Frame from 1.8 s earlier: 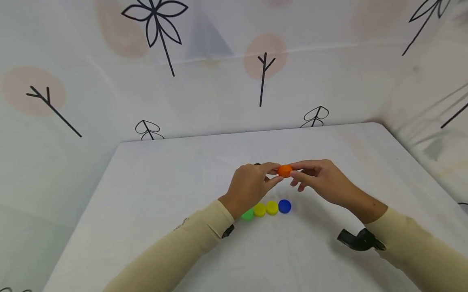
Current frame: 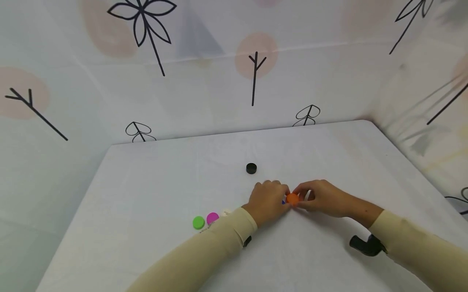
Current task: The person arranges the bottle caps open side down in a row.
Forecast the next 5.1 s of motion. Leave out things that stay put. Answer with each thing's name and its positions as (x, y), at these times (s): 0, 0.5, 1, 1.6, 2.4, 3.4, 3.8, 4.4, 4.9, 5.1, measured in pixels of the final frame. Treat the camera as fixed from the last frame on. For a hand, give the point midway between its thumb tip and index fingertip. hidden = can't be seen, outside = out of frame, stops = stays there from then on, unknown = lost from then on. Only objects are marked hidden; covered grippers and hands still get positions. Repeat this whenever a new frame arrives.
black bottle cap: (252, 169) (252, 169) (252, 169) (252, 171) (251, 170) (253, 169) (255, 164) (262, 166) (276, 175) (279, 176)
left hand: (296, 201) (294, 204) (293, 202) (262, 174) (254, 173) (258, 172) (261, 167) (267, 169) (280, 177) (285, 179)
right hand: (301, 203) (300, 204) (300, 205) (279, 184) (261, 173) (261, 173) (264, 167) (273, 167) (286, 176) (289, 178)

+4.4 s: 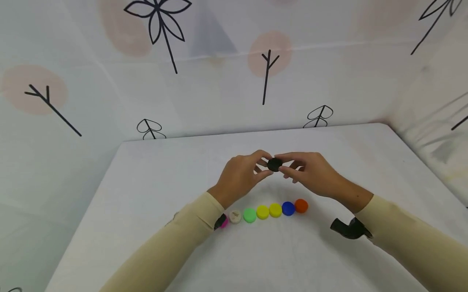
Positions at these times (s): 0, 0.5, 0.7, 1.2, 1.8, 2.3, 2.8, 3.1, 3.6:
black bottle cap: (274, 165) (288, 174) (291, 175) (300, 181) (309, 189) (314, 197) (314, 201) stops
left hand: (279, 167) (293, 177) (297, 178) (306, 182) (316, 191) (320, 200) (320, 204) stops
right hand: (285, 166) (298, 175) (301, 177) (311, 179) (318, 193) (323, 202) (323, 207) stops

